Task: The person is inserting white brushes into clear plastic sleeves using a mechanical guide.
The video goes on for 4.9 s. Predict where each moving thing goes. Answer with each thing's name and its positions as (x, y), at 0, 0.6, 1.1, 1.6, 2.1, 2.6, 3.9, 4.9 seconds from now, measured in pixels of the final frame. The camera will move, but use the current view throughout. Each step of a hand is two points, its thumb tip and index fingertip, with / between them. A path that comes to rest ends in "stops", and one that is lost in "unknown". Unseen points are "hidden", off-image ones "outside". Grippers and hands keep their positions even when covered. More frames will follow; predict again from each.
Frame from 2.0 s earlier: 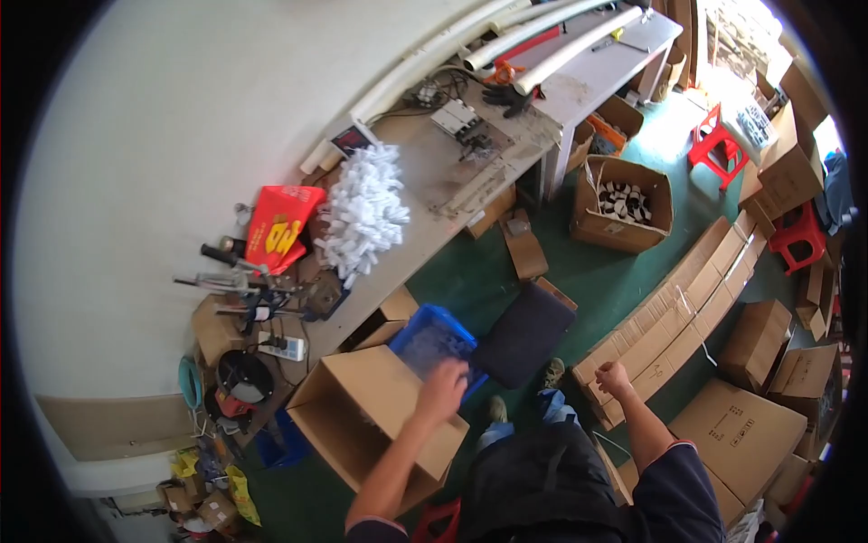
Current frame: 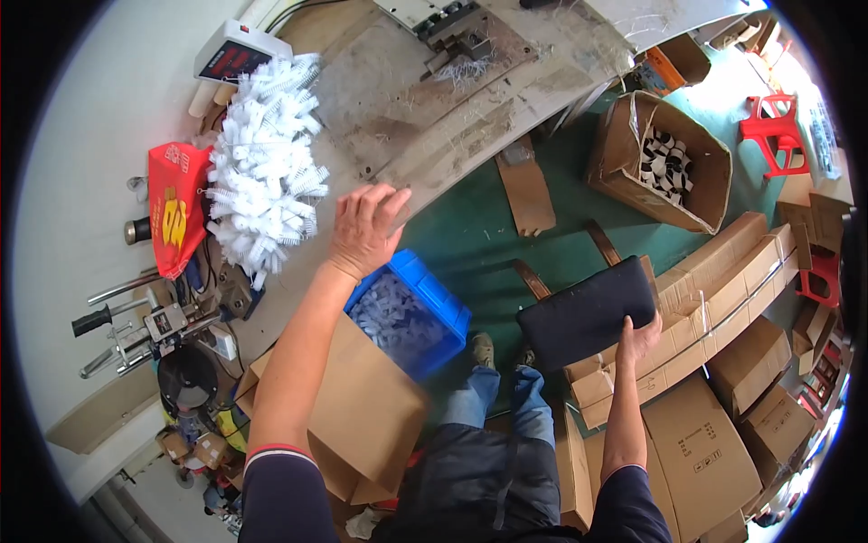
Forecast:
wooden stool with black cushion: (587, 314) (605, 290) (609, 282) hidden hidden hidden hidden hidden
left hand: (394, 226)/(408, 192) (403, 237)/(410, 205) (400, 244)/(408, 210) (403, 238)/(409, 213) (414, 228)/(421, 205) (394, 225)/(393, 186) (402, 221)/(388, 185) (246, 41)/(223, 33)
right hand: (628, 317)/(655, 309) (588, 305)/(631, 280) (586, 309)/(629, 286) (624, 314)/(632, 312) (620, 202)/(617, 210) (618, 165)/(617, 151) (558, 185)/(555, 168) (549, 49)/(549, 41)

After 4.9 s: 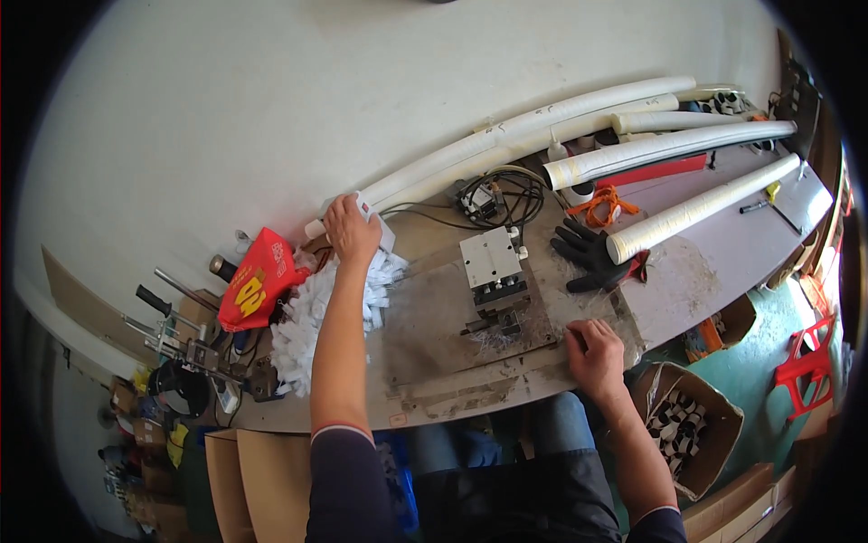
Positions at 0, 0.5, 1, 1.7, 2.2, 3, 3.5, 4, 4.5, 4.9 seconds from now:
small white bristle brush: hidden hidden hidden hidden hidden (505, 370) (511, 325) (519, 320) (519, 319) (525, 312)
left hand: (370, 213)/(356, 195) (375, 201)/(361, 189) (365, 200)/(359, 194) (338, 361)/(328, 352) (355, 371)/(345, 368) (491, 355)/(498, 351) (437, 326)/(435, 321) (440, 327)/(440, 324) (439, 326)/(436, 322) (437, 328)/(429, 325)
right hand: (573, 335)/(575, 329) (582, 334)/(581, 328) (590, 329)/(591, 323) (594, 318)/(594, 312) (596, 308)/(598, 298) (521, 391)/(527, 385) (519, 343)/(525, 344) (526, 337)/(533, 338) (526, 335)/(531, 339) (521, 328)/(528, 340)

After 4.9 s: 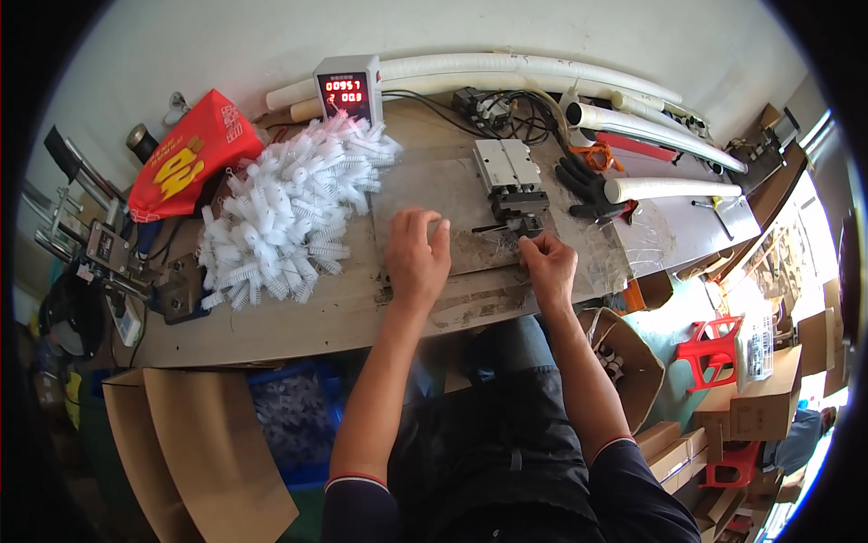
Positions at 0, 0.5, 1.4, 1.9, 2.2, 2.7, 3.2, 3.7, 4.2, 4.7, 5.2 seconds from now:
small white bristle brush: (529, 224) (525, 226) (497, 241) (514, 256) (330, 286) (387, 303) (450, 321) (511, 337) (443, 257) (449, 227) (463, 228)
small white bristle brush: hidden hidden hidden hidden hidden hidden (377, 251) (491, 267) (523, 240) (517, 231) (522, 230)
left hand: (444, 224)/(436, 218) (482, 238)/(475, 231) (480, 274)/(486, 268) (511, 273)/(503, 275) (335, 295)/(324, 282) (313, 259)/(314, 255) (361, 260)/(363, 241) (495, 315)/(510, 305) (433, 256)/(444, 237) (435, 234)/(440, 218) (443, 238)/(450, 221)
right hand: (524, 239)/(526, 253) (530, 250)/(529, 258) (526, 252)/(520, 244) (527, 257)/(520, 264) (523, 255)/(516, 261) (531, 245)/(528, 251) (498, 245)/(495, 255) (504, 277)/(496, 287) (532, 264)/(530, 270) (526, 250)/(527, 257) (530, 249)/(531, 257)

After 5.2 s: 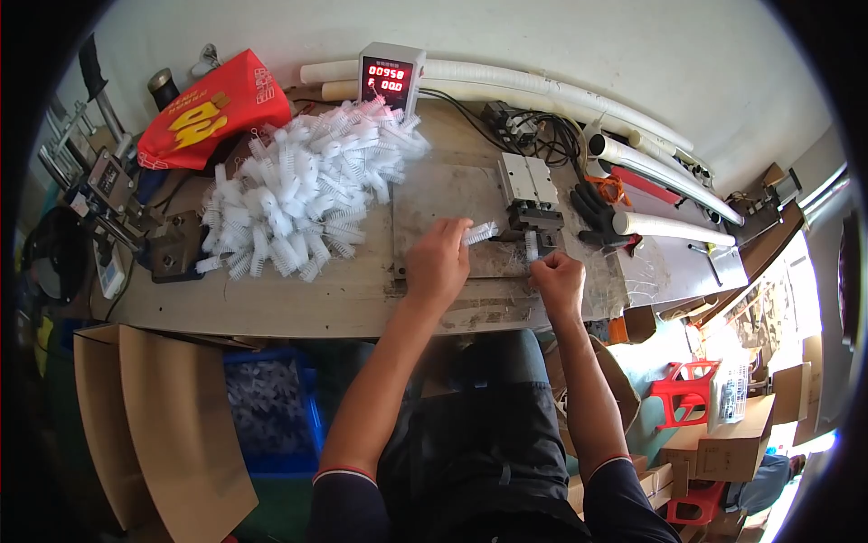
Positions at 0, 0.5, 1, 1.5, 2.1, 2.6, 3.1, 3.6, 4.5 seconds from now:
small white bristle brush: (480, 233) (471, 227) (499, 245) (514, 240) (473, 262) (511, 281) (150, 441) hidden hidden
small white bristle brush: (532, 246) (528, 245) (539, 240) (538, 240) (508, 250) (517, 272) (146, 413) hidden hidden
left hand: (458, 240)/(469, 225) (453, 238)/(460, 220) (485, 246)/(491, 234) (496, 243)/(502, 233) (486, 277)/(487, 281) (520, 290)/(513, 293) (158, 429)/(160, 427) (300, 416)/(296, 407) (370, 410)/(361, 401)
right hand: (537, 265)/(537, 273) (537, 263)/(534, 270) (534, 261)/(533, 266) (535, 259)/(532, 264) (537, 262)/(526, 254) (526, 269)/(519, 272) (520, 275)/(519, 280) (524, 281)/(526, 280) (540, 283)/(544, 286)

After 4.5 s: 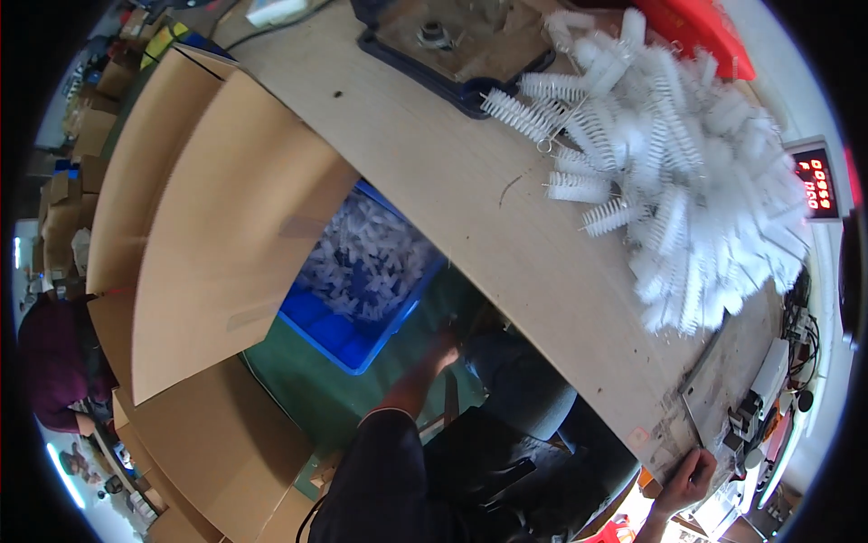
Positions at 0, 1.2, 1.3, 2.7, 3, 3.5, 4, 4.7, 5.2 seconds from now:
small white bristle brush: hidden (636, 439) (638, 439) (710, 391) (710, 389) (714, 390) (717, 391) hidden hidden
left hand: (430, 339)/(429, 322) (628, 542)/(648, 511) (633, 540)/(651, 509) (745, 359)/(750, 347) (741, 359)/(748, 348) (727, 414)/(737, 406) (720, 407)/(728, 408) (586, 201)/(579, 181) (608, 174)/(603, 160)
right hand: (693, 444)/(690, 447) (632, 509)/(631, 500) (635, 505)/(633, 498) (708, 422)/(703, 420) (709, 422)/(704, 422) (716, 428)/(708, 423) (721, 428)/(713, 424) (701, 417)/(706, 421) (679, 254)/(680, 253)

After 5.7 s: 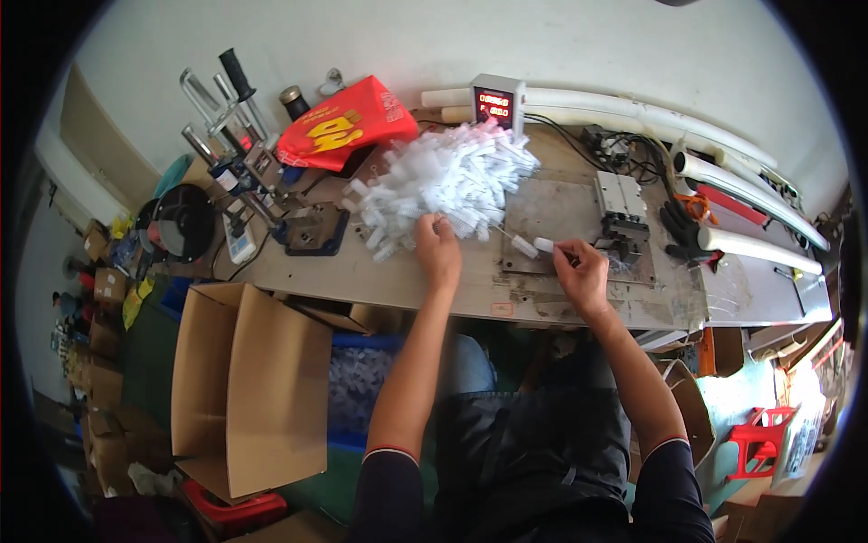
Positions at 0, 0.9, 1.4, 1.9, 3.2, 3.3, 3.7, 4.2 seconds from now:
small white bristle brush: hidden hidden (507, 210) (524, 218) (596, 238) (573, 223) hidden hidden
small white bristle brush: (544, 244) (614, 263) (617, 254) (618, 256) (611, 238) (588, 220) hidden hidden
small white bristle brush: (523, 247) (543, 237) (543, 237) (543, 237) (543, 237) (543, 237) hidden hidden
left hand: (444, 219)/(439, 217) (507, 236)/(494, 214) (521, 227)/(501, 201) (531, 232)/(526, 212) (578, 246)/(582, 238) (561, 238)/(559, 234) (521, 225)/(523, 220) (473, 225)/(472, 220)
right hand: (557, 251)/(560, 247) (616, 281)/(619, 285) (619, 272)/(621, 278) (622, 272)/(622, 277) (628, 259)/(625, 269) (625, 259)/(623, 269) (600, 263)/(605, 267) (516, 244)/(517, 239)

